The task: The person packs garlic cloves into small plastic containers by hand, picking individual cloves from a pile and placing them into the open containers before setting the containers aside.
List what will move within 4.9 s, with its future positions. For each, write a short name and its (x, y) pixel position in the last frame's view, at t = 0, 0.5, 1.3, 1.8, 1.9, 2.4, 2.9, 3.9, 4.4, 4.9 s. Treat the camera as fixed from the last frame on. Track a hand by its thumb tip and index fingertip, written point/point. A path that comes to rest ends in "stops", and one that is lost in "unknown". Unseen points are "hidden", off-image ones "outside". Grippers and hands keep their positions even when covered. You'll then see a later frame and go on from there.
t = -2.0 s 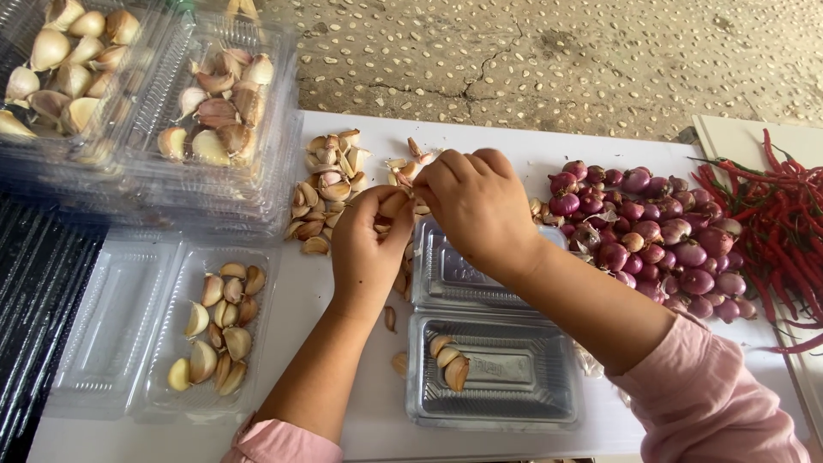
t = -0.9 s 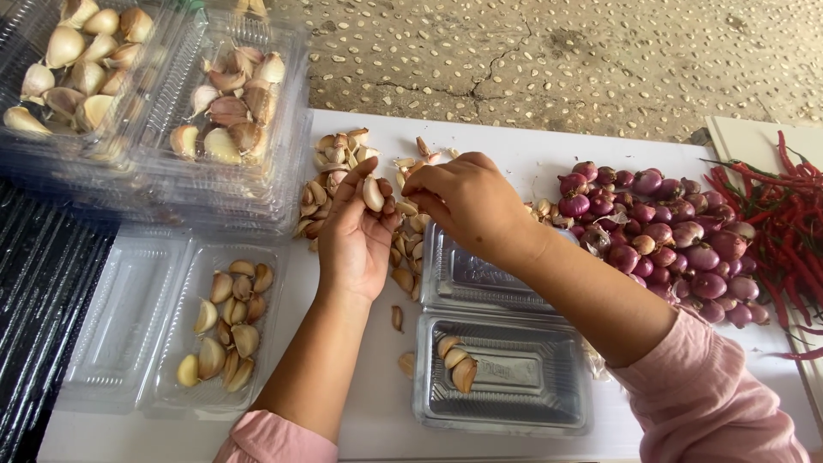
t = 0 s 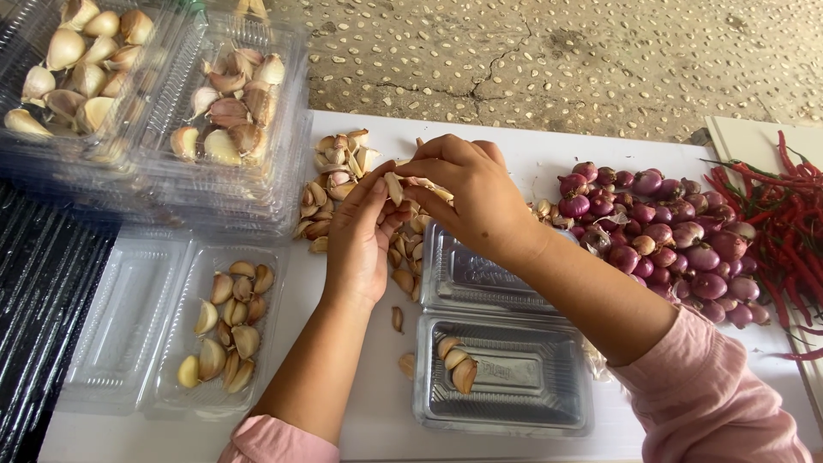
plump orange-tan garlic clove: (393, 188) (399, 190) (403, 196) (408, 199) (410, 200) (410, 203) (414, 197) (403, 201) (409, 220) (498, 363)
left hand: (380, 183)/(389, 162) (383, 184)/(399, 171) (389, 186)/(402, 197) (395, 187)/(407, 199) (397, 187)/(407, 198) (399, 191)/(412, 194) (428, 209)/(419, 173) (395, 190)/(398, 183) (391, 191)/(403, 208) (391, 192)/(366, 161)
right hand: (402, 191)/(403, 170) (414, 184)/(422, 186) (418, 190)/(426, 191) (425, 186)/(436, 190) (426, 186)/(437, 190) (422, 188)/(429, 188) (441, 170)/(445, 166) (584, 220)/(594, 203) (407, 230)/(413, 202) (501, 362)/(492, 357)

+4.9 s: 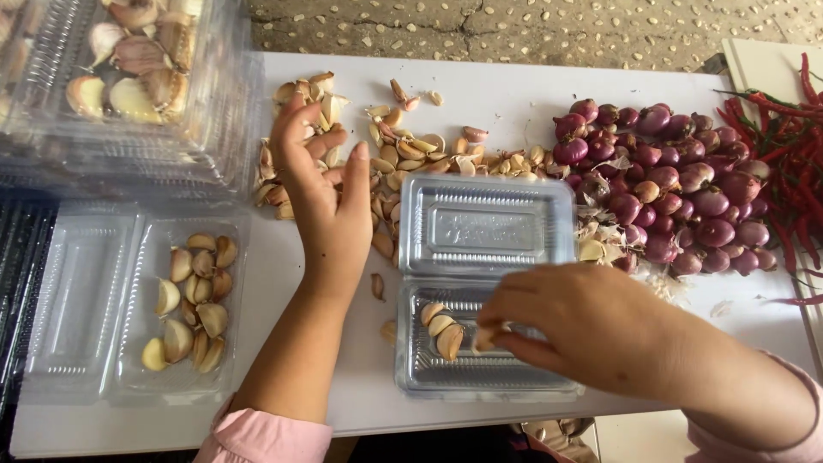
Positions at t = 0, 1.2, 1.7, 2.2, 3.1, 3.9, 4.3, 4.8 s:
slim curved garlic clove: hidden hidden (440, 166) (392, 151) (380, 140) (459, 194) (641, 271) (660, 270)
left hand: (357, 149)/(322, 111) (336, 145)/(332, 125) (435, 184)/(438, 137) (391, 157)/(383, 142) (375, 153)/(379, 126) (450, 198)/(453, 162) (633, 289)/(645, 266) (628, 274)/(627, 257)
right hand: (488, 337)/(479, 331) (399, 152)/(394, 138) (452, 181)/(450, 156) (408, 131)/(403, 125) (422, 116)/(416, 113) (610, 240)/(603, 242) (671, 270)/(645, 265) (715, 295)/(712, 274)

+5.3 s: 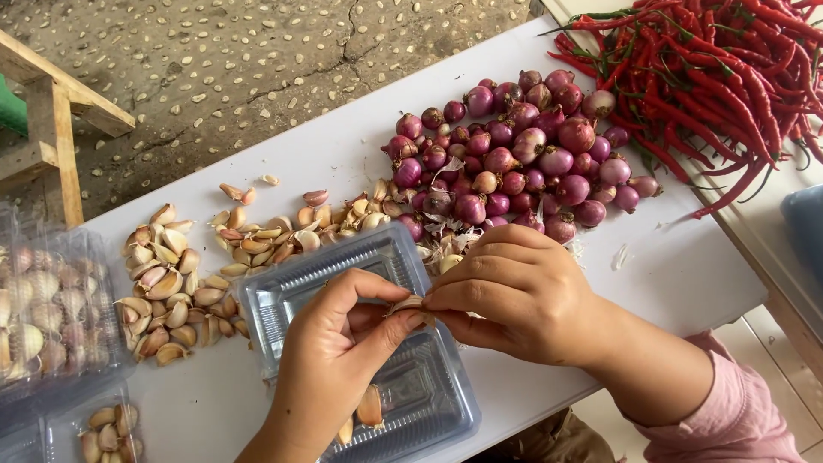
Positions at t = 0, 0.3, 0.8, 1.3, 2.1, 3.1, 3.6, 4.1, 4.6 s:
slim curved garlic clove: (410, 306) (416, 308) (403, 304) (416, 315) (411, 323) (388, 306) (399, 311) (414, 331) (410, 327)
left hand: (418, 320)/(406, 303) (418, 320)/(415, 299) (404, 321)/(403, 290) (416, 335)/(425, 276) (407, 335)/(412, 266) (365, 304)/(399, 277) (387, 316)/(395, 295) (412, 342)/(411, 323) (410, 340)/(402, 324)
right hand: (436, 316)/(427, 301) (438, 298)/(438, 292) (423, 320)/(413, 302) (439, 283)/(441, 274) (422, 316)/(413, 305) (474, 262)/(457, 267) (423, 363)/(401, 306) (425, 347)/(417, 324) (419, 354)/(411, 326)

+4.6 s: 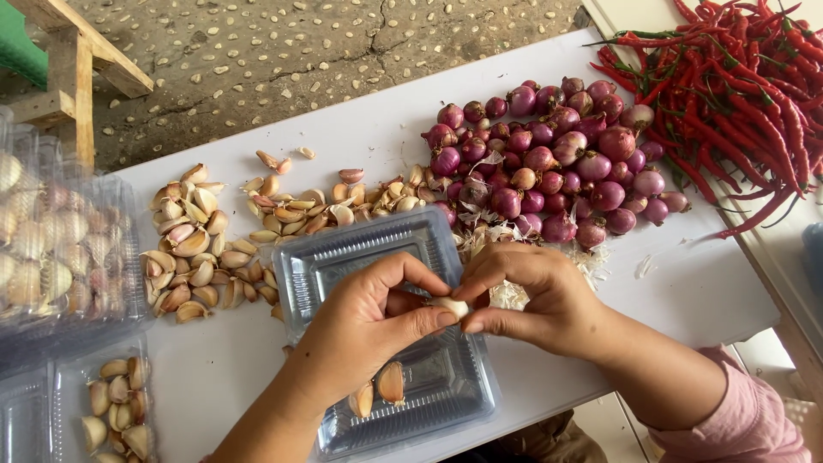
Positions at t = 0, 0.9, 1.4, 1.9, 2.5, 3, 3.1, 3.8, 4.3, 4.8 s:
slim curved garlic clove: (451, 307) (426, 334) (397, 388) (400, 378) stops
small yellowish garlic clove: hidden hidden hidden hidden hidden hidden hidden (249, 203) (325, 246) (352, 298)
left hand: (456, 318)/(448, 302) (326, 286)/(332, 279) (305, 273)/(309, 273) (170, 249)/(169, 230) (201, 246)/(175, 224) (173, 256)/(145, 234) (179, 252)/(153, 229) (185, 234)/(195, 231) (205, 231)/(215, 226) (178, 238)/(188, 229)
right hand: (468, 331)/(462, 304) (410, 353)/(393, 332) (367, 384)/(345, 385) (305, 245)/(286, 258) (241, 200)/(240, 193) (248, 241)/(248, 229) (250, 243)/(244, 223) (217, 223)/(198, 211) (277, 288)/(258, 271) (343, 382)/(334, 373)

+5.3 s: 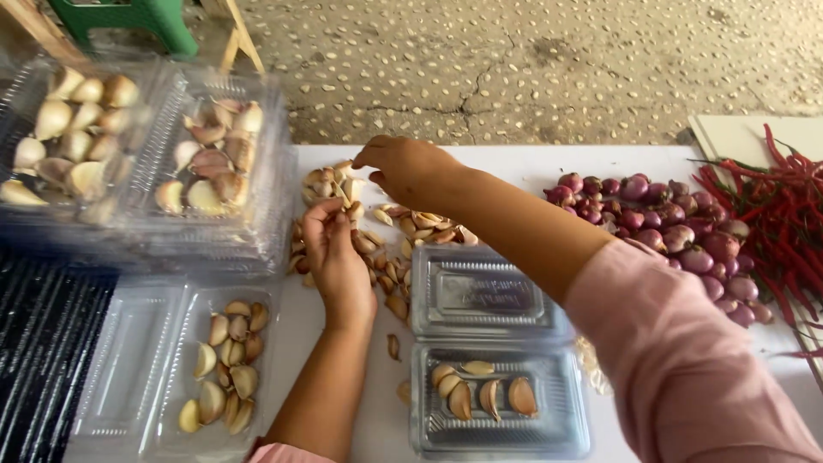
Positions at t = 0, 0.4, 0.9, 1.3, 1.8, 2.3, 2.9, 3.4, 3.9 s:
pale cream garlic clove: hidden hidden hidden hidden (500, 243) (496, 262) (503, 266) (512, 284) (513, 280)
left hand: (341, 215)/(339, 204) (335, 214)/(330, 199) (338, 216)/(336, 204) (361, 218)/(367, 207) (502, 278)/(483, 231) (501, 275)/(499, 253) (508, 277)/(501, 252) (523, 301)/(518, 278) (519, 296)/(523, 267)
right hand: (373, 178)/(363, 171) (334, 170)/(326, 175) (382, 215)/(375, 218) (403, 225)/(389, 206) (510, 248)/(498, 226) (509, 271)/(511, 257) (530, 270)/(527, 267) (540, 274)/(540, 263) (662, 309)/(641, 290)

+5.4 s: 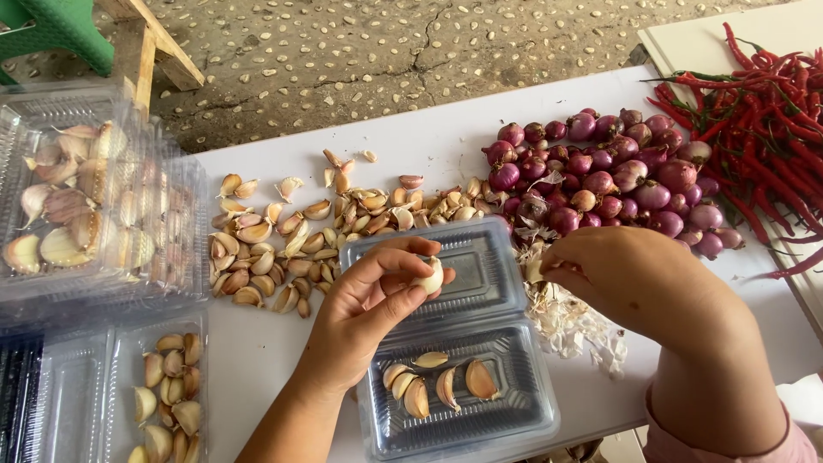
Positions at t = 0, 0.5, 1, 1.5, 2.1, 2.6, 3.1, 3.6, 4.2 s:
pale cream garlic clove: (430, 275) (444, 285) (447, 294) (447, 288) (461, 291) (480, 345) (483, 352) (486, 359) (486, 359)
left hand: (421, 295)/(429, 279) (445, 310)/(446, 256) (447, 314)/(454, 266) (445, 308)/(452, 283) (449, 309)/(452, 296) (368, 263)/(370, 256) (337, 257)/(336, 249) (257, 246)/(258, 238) (225, 233)/(227, 225)
right hand: (549, 272)/(544, 278) (464, 347)/(463, 263) (465, 277)/(467, 273) (575, 272)/(575, 260) (476, 311)/(462, 265) (475, 352)/(468, 343) (488, 355)/(486, 349) (467, 322)/(468, 312) (328, 215)/(313, 203)

